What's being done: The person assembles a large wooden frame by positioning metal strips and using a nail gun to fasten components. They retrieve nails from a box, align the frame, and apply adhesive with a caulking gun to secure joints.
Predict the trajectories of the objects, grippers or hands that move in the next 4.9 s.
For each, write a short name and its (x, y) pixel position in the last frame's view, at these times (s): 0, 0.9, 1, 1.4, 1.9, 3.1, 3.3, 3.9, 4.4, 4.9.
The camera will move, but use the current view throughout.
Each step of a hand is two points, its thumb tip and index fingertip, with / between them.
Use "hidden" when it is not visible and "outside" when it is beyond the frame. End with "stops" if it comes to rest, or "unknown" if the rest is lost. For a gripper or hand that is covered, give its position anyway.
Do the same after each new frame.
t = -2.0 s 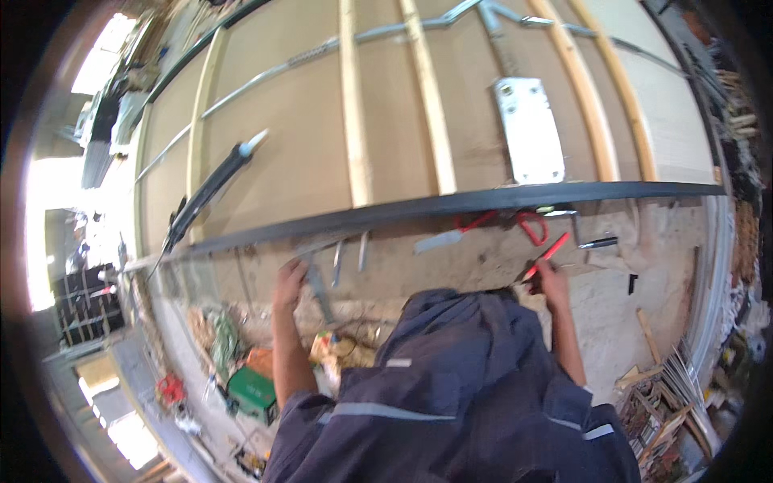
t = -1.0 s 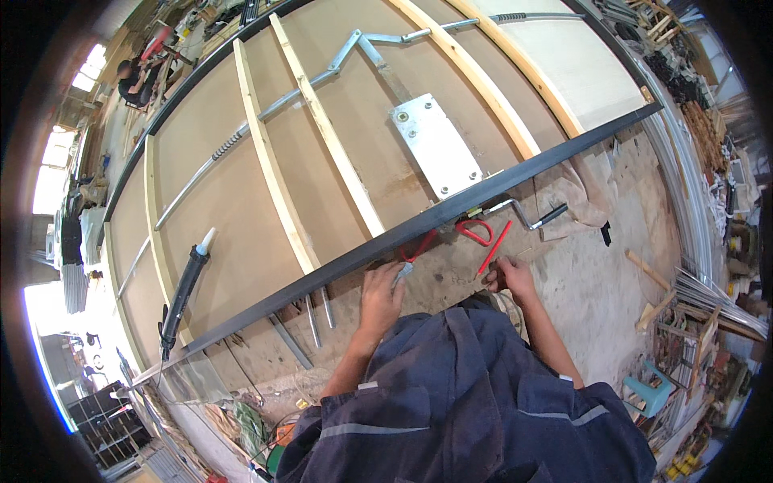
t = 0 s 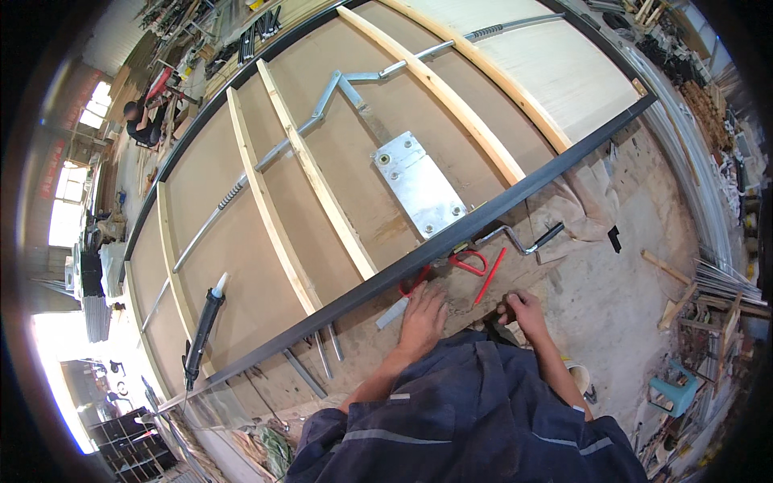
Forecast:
left hand: (445, 309)/(444, 292) (512, 298)/(508, 288) (525, 300)/(521, 290) (521, 282)/(517, 271) (447, 233)/(442, 224) (530, 270)/(525, 259) (597, 276)/(593, 254) (666, 297)/(662, 282) (640, 295)/(645, 280) (516, 322)/(515, 312)
right hand: (510, 295)/(503, 301) (581, 341)/(577, 345) (582, 342)/(578, 345) (581, 348)/(576, 349) (572, 337)/(569, 339) (595, 308)/(594, 304) (602, 298)/(599, 287) (640, 250)/(631, 261) (634, 269)/(614, 266) (616, 283)/(608, 278)

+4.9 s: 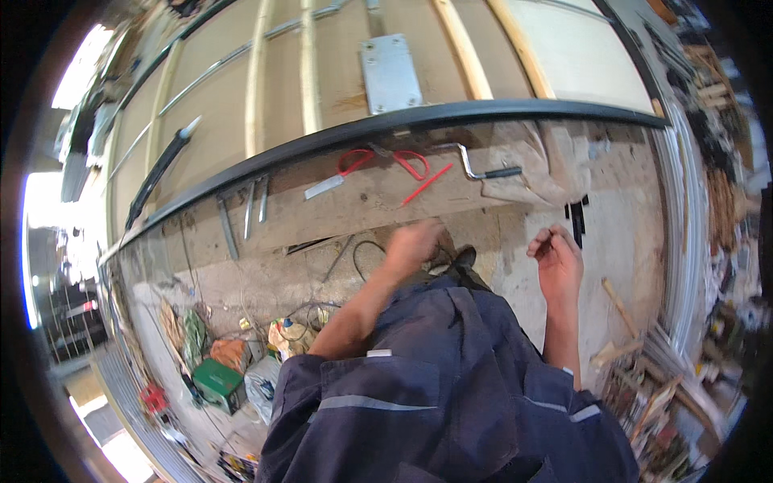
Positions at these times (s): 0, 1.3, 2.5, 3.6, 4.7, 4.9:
green air blow gun: hidden hidden (167, 295) hidden (235, 375) (253, 369)
left hand: (438, 236)/(440, 227) (427, 374)/(433, 375) (359, 381)/(370, 379) (287, 379)/(291, 374) (261, 379)/(256, 365) (260, 380)/(255, 368)
right hand: (555, 238)/(549, 228) (461, 240)/(460, 236) (276, 278)/(280, 274) (246, 360)/(251, 356) (238, 378)/(244, 375) (241, 363)/(247, 360)

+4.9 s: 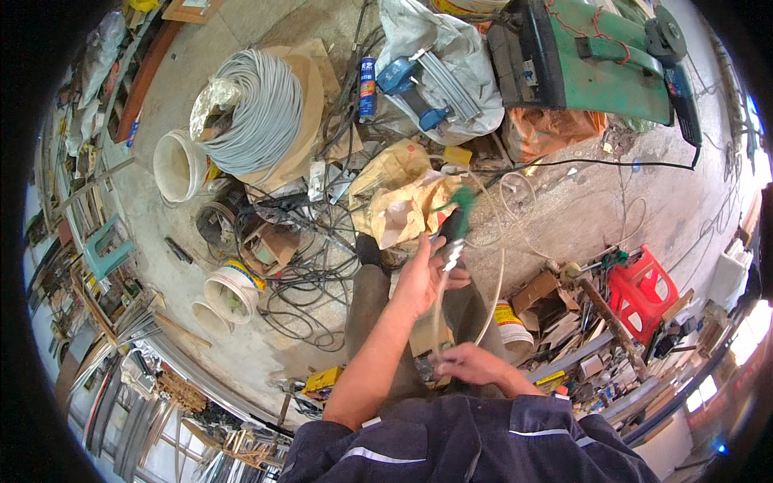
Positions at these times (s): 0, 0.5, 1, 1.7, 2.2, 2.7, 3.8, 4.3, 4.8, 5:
green air blow gun: (460, 214) (459, 259) (537, 234) (615, 93) (613, 76) (613, 76) hidden hidden hidden hidden
translucent beige air hose: (465, 353) (472, 191) (569, 169) (463, 232) (449, 236) (425, 241) (456, 443) (486, 429) (495, 425) (498, 440)
blue pneumatic nail gun: (420, 89) (420, 89) (420, 89) (420, 89) (416, 89) (416, 97) (526, 320) (566, 321) (612, 326) (584, 321)
left hand: (421, 238)/(446, 244) (460, 313)/(450, 301) (510, 288)/(500, 279) (400, 258)/(402, 260) (401, 297)/(398, 292) (371, 295)/(367, 278) (422, 438)/(443, 433) (475, 459)/(465, 437) (526, 448)/(501, 429) (517, 467)/(508, 446)
right hand: (439, 371)/(430, 360) (470, 252)/(452, 255) (556, 228)/(534, 231) (632, 94)/(616, 98) (426, 118)/(429, 96) (421, 114)/(427, 84) (568, 389)/(540, 387) (620, 365)/(598, 380) (651, 361)/(633, 377) (629, 338)/(614, 345)

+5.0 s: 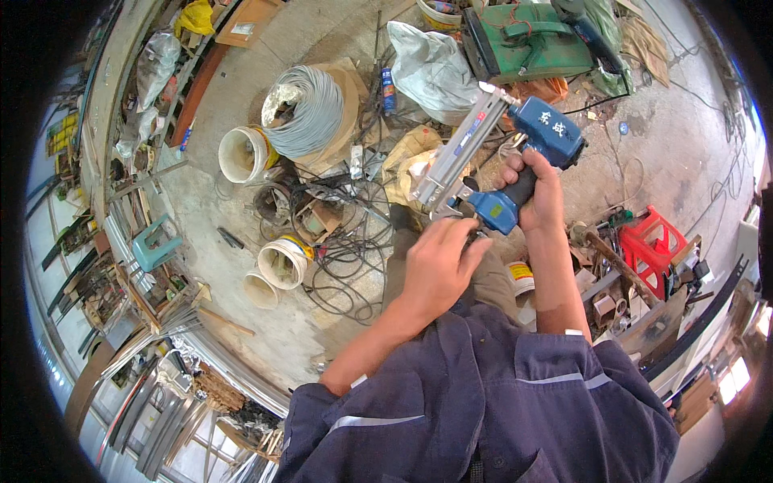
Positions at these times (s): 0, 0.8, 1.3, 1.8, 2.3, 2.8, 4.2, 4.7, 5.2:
translucent beige air hose: (473, 238) (456, 326) (465, 319) (461, 330) (451, 418) (527, 409) (378, 403) (357, 395) (361, 428)
blue pneumatic nail gun: (507, 157) (515, 199) (545, 202) (564, 243) (548, 431) (480, 458) (304, 418) (302, 425) (292, 424)
left hand: (486, 246)/(472, 222) (463, 271)/(452, 242) (461, 287)/(448, 281) (415, 321)/(421, 308) (566, 308)/(564, 306) (511, 395)/(501, 398) (411, 404)/(415, 398) (380, 364)/(385, 359) (385, 422)/(389, 417)
right hand: (527, 149)/(524, 158) (526, 194)/(520, 209) (557, 195)/(551, 208) (558, 225)/(550, 237) (533, 400)/(530, 395) (477, 434)/(474, 433) (302, 419)/(298, 415) (298, 423)/(297, 420) (283, 424)/(284, 421)

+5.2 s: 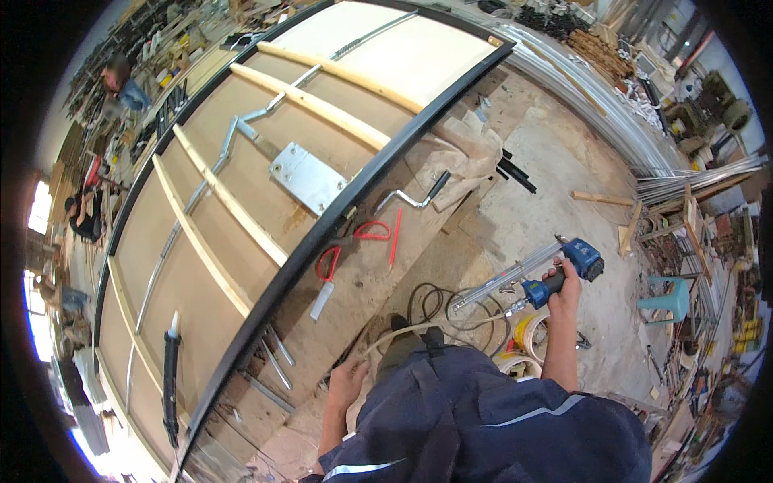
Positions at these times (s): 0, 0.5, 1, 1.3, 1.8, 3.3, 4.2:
translucent beige air hose: (405, 330) (442, 257) (499, 176) (523, 162) (563, 226) (555, 219) (488, 233)
blue pneumatic nail gun: (546, 273) (597, 237) (600, 164) (599, 162) (609, 183) (590, 145) (567, 44)
left hand: (366, 366)/(364, 367) (381, 295)/(378, 301) (477, 187)/(476, 193) (509, 152)/(505, 162) (488, 113)/(475, 103) (530, 140)/(521, 140) (442, 316)/(433, 309)
right hand: (566, 260)/(562, 261) (623, 241)/(616, 236) (614, 177)/(606, 174) (615, 174)/(606, 170) (626, 190)/(619, 187) (601, 154)/(591, 153) (585, 43)/(561, 38)

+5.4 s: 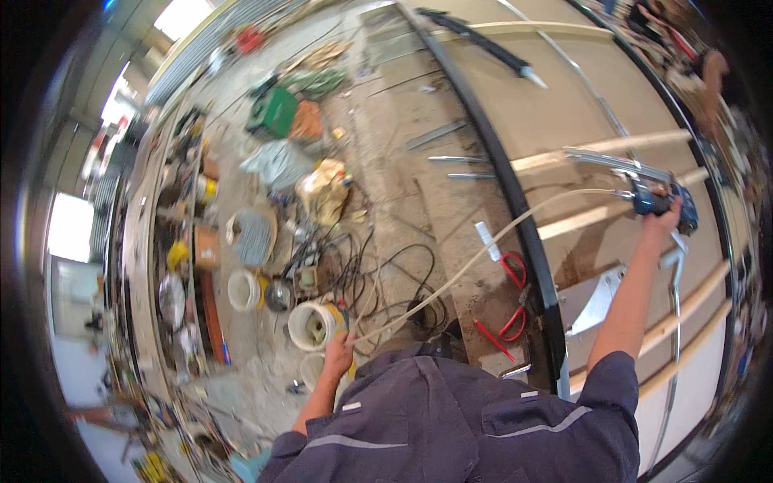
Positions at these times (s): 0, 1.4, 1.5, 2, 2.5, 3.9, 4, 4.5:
translucent beige air hose: (459, 275) (445, 415) (429, 422) (396, 318) (609, 333) (435, 221) stops
blue pneumatic nail gun: (652, 193) (616, 189) stops
silver strip of nails: (488, 240) (488, 240) (488, 240) (488, 240) (488, 240) (483, 245) (483, 244) (508, 254)
left hand: (351, 343)/(350, 343) (386, 368)/(389, 361) (368, 356)/(367, 349) (291, 346)/(293, 352) (304, 218)/(321, 222) (414, 283)/(413, 275) (404, 287)/(404, 280) (322, 294)/(321, 297)
right hand: (667, 193)/(656, 182) (630, 471)/outside unknown

